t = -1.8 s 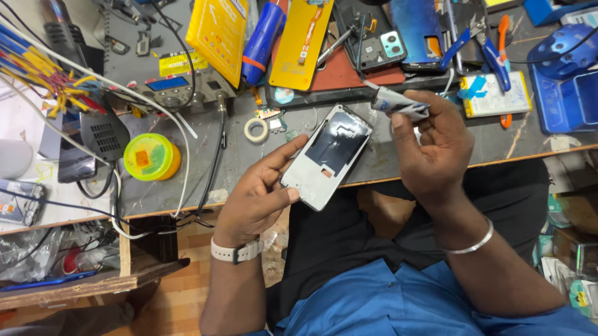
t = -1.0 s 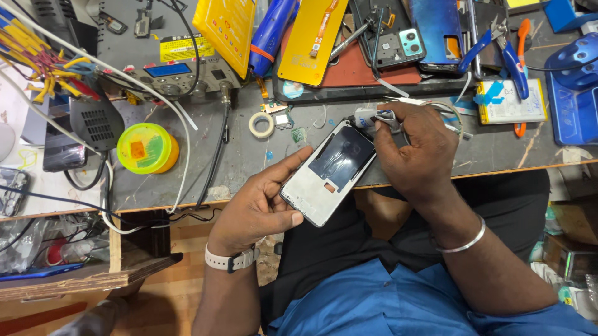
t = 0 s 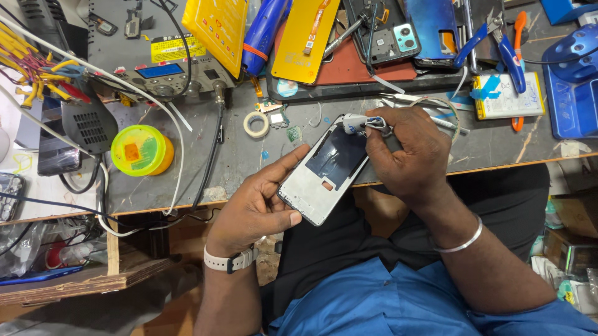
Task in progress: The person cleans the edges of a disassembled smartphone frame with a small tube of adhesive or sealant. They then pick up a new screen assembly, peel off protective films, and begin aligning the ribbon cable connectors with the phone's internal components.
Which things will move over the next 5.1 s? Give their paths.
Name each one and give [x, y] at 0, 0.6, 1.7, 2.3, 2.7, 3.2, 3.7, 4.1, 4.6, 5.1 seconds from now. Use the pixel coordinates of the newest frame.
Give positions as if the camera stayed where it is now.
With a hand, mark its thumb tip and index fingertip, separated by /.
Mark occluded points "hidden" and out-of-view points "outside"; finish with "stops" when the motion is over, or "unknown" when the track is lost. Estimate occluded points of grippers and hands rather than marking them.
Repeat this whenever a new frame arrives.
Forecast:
smartphone frame: [326, 171] [326, 171] [337, 154] [336, 154] [336, 152] [336, 151] [319, 140] [323, 144] stops
small adhesive tube: [361, 124] [370, 116] [326, 178] [325, 179] [324, 178] [324, 177] [337, 159] [328, 157] [312, 169] [314, 172]
left hand: [296, 219]/[306, 151] [296, 219]/[306, 151] [310, 207]/[316, 144] [307, 207]/[314, 144] [305, 206]/[313, 143] [301, 203]/[307, 144] [309, 198]/[265, 133] [300, 189]/[269, 134] [293, 194]/[274, 133] [293, 193]/[273, 132]
right hand: [371, 128]/[373, 118] [379, 121]/[383, 108] [334, 183]/[337, 168] [331, 180]/[332, 172] [331, 181]/[332, 170] [332, 180]/[335, 172] [346, 171]/[345, 151] [339, 162]/[336, 145] [323, 171]/[318, 156] [326, 174]/[319, 162]

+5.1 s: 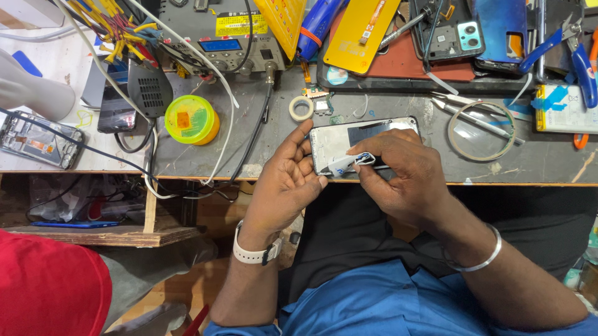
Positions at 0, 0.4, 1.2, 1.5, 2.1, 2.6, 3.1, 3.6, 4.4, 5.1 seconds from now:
smartphone frame: [357, 140] [356, 141] [351, 137] [341, 138] [341, 138] [337, 161] [337, 163] [336, 160] stops
small adhesive tube: [347, 164] [344, 162] [343, 157] [342, 152] [343, 154] [339, 144] [340, 148] [338, 140] [335, 135] [335, 135]
right hand: [359, 168]/[355, 154] [357, 166]/[353, 152] [354, 162]/[353, 148] [352, 156]/[351, 143] [352, 157]/[351, 145] [350, 148]/[348, 134] [350, 151]/[349, 139] [349, 144]/[347, 131] [346, 138]/[344, 126] [346, 138]/[345, 124]

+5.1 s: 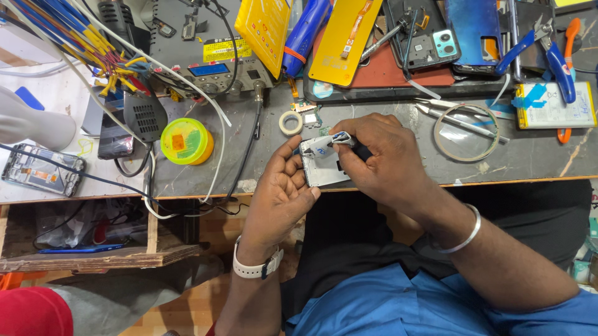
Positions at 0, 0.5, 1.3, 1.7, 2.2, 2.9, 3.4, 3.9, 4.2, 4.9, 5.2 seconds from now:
smartphone frame: [330, 167] [330, 168] [330, 164] [331, 163] [330, 163] [329, 165] [349, 147] [359, 136] [359, 139] stops
small adhesive tube: [327, 145] [328, 145] [326, 139] [326, 135] [325, 136] [325, 142] [347, 161] [359, 155] [353, 162] [344, 164] [342, 167]
left hand: [315, 193]/[300, 135] [315, 193]/[300, 135] [314, 193]/[301, 135] [313, 193]/[299, 136] [313, 193]/[300, 136] [313, 193]/[300, 136] [314, 190]/[295, 131] [312, 176]/[299, 111] [313, 180]/[304, 119] [304, 166]/[303, 120] [306, 166]/[305, 122]
right hand: [338, 147]/[335, 134] [337, 149]/[336, 136] [336, 142]/[333, 130] [337, 138]/[334, 123] [336, 140]/[333, 127] [336, 145]/[334, 132] [357, 167]/[355, 137] [367, 164]/[371, 139] [361, 166]/[365, 145] [352, 167]/[354, 152] [350, 170]/[351, 155]

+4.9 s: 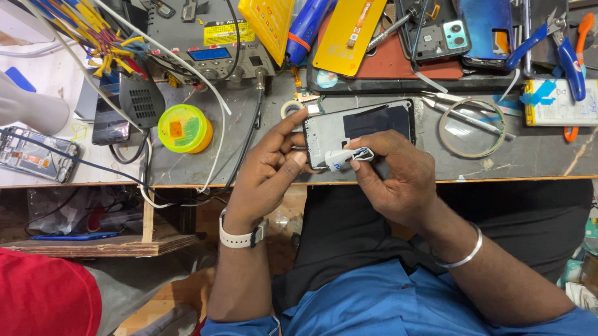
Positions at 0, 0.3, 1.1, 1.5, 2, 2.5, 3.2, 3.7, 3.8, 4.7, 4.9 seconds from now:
small adhesive tube: [345, 158] [343, 160] [340, 158] [340, 158] [343, 159] [367, 171] [350, 171] [352, 171] [353, 170] [364, 164] [370, 161]
left hand: [304, 158]/[304, 111] [306, 159]/[306, 113] [307, 156]/[307, 113] [307, 157]/[307, 114] [306, 158]/[306, 114] [307, 158]/[299, 121] [310, 160]/[305, 126] stops
right hand: [353, 160]/[356, 145] [351, 163]/[353, 148] [350, 160]/[350, 147] [350, 161]/[349, 147] [353, 160]/[352, 147] [372, 177]/[380, 162] [355, 176]/[365, 169] [357, 174]/[367, 168] [359, 174]/[368, 168] [368, 168]/[380, 162] [374, 166]/[385, 159]

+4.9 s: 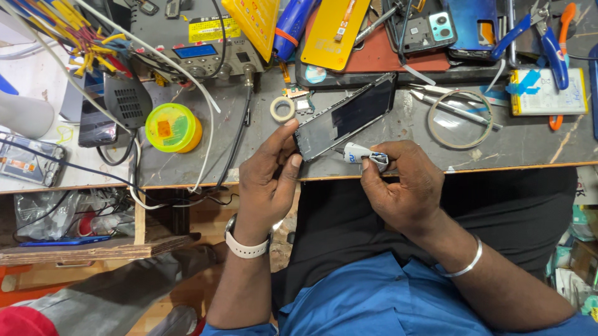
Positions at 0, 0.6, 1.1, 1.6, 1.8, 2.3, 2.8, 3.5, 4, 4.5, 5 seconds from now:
small adhesive tube: [362, 155] [373, 149] [377, 146] [381, 143] [384, 140] [391, 136] [396, 133] [404, 129] [409, 124] [415, 120] [409, 124]
right hand: [366, 160]/[377, 153] [377, 154]/[389, 146] [381, 151]/[393, 144] [385, 149]/[398, 140] [388, 146]/[400, 139] [394, 143]/[406, 135] [399, 139]/[412, 132] [406, 134]/[419, 125] [411, 130]/[424, 122] [418, 125]/[430, 117] [413, 127]/[424, 122]

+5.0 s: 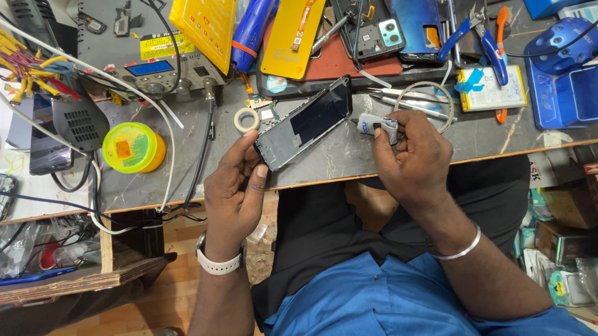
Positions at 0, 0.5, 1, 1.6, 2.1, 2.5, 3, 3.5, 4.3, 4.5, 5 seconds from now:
smartphone frame: [303, 123] [302, 123] [301, 138] [297, 143] [298, 144] [298, 143] [298, 143] [297, 143] [296, 141] [297, 141] [309, 130]
small adhesive tube: [375, 125] [379, 121] [397, 109] [374, 103] [377, 109] [383, 122] [382, 123] [383, 124] [383, 125] [383, 129] [317, 161]
left hand: [265, 168]/[253, 132] [265, 167]/[251, 132] [257, 169]/[242, 123] [250, 167]/[241, 124] [251, 168]/[241, 123] [250, 167]/[242, 124] [249, 167]/[241, 124] [249, 167]/[240, 122] [249, 167]/[239, 122] [251, 168]/[241, 122] [268, 167]/[254, 121]
right hand: [378, 128]/[388, 122] [382, 125]/[393, 117] [400, 121]/[411, 100] [380, 108]/[386, 91] [385, 111]/[391, 95] [392, 124]/[397, 108] [392, 124]/[394, 108] [392, 127]/[395, 110] [391, 126]/[393, 112] [394, 130]/[397, 116] [326, 166]/[329, 150]

